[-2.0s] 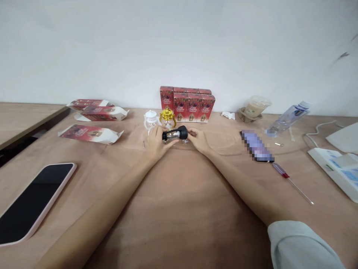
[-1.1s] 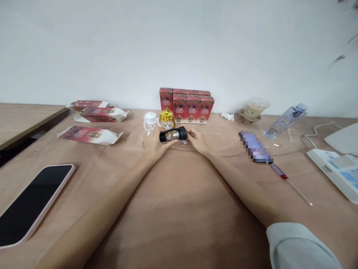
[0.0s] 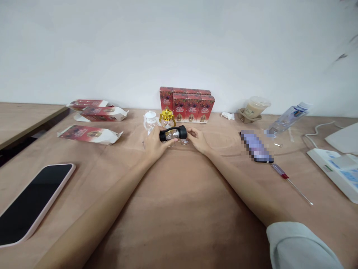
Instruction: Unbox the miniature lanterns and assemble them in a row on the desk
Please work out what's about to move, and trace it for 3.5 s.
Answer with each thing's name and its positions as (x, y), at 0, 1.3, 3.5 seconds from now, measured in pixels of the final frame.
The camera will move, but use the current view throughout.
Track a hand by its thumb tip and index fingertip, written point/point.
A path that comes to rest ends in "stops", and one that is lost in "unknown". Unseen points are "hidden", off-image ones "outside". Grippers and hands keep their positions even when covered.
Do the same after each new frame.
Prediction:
black miniature lantern: (173, 134) (173, 133) (189, 124)
left hand: (177, 139)/(166, 132) (177, 139)/(168, 130) (193, 100)/(192, 102)
right hand: (184, 133)/(185, 134) (192, 134)/(188, 130) (186, 138)/(182, 126)

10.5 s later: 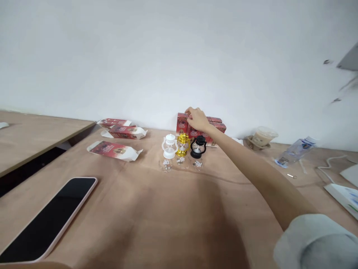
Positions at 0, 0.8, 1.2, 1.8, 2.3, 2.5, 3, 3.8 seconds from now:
red lantern box: (182, 123) (181, 103) (193, 174) (190, 178) (185, 175) (185, 176) (185, 179) (185, 175)
right hand: (191, 120)/(186, 115) (188, 109)/(194, 95) (208, 174)/(207, 169) (213, 176)/(206, 166) (207, 183)/(203, 169) (207, 184)/(203, 169) (208, 185)/(205, 171) (209, 183)/(206, 172)

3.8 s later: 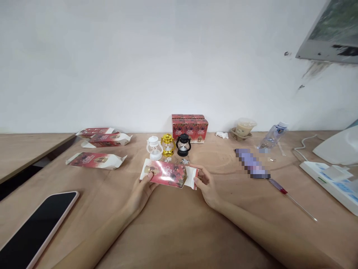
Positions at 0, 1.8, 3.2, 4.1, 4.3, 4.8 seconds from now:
red lantern box: (169, 174) (153, 192) (154, 149) (149, 136) (151, 135) (149, 133)
gold miniature lantern: hidden (213, 154) (201, 134) stops
left hand: (155, 172)/(157, 166) (138, 166)/(152, 169) (155, 157)/(151, 140) (149, 145)/(147, 123) (150, 143)/(150, 121) (156, 147)/(143, 123)
right hand: (192, 178)/(189, 168) (223, 143)/(222, 146) (157, 156)/(169, 144) (166, 140)/(165, 138) (166, 142)/(164, 139) (161, 145)/(163, 121)

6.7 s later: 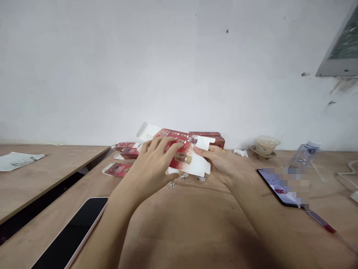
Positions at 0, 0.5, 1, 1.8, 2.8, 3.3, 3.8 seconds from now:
red lantern box: (178, 149) (131, 145) (134, 154) stops
gold miniature lantern: (222, 153) (222, 153) (222, 153) (217, 160) (201, 165) (186, 151) (183, 149)
left hand: (174, 166)/(183, 149) (129, 146)/(131, 142) (128, 148)/(132, 143) (129, 141)/(131, 134) (195, 186)/(192, 157) (187, 168)/(179, 152) (187, 165)/(175, 154)
right hand: (191, 148)/(191, 153) (200, 148)/(199, 150) (217, 145)/(216, 144) (218, 160)/(215, 144) (209, 160)/(202, 152) (208, 147)/(203, 145) (197, 161)/(190, 158)

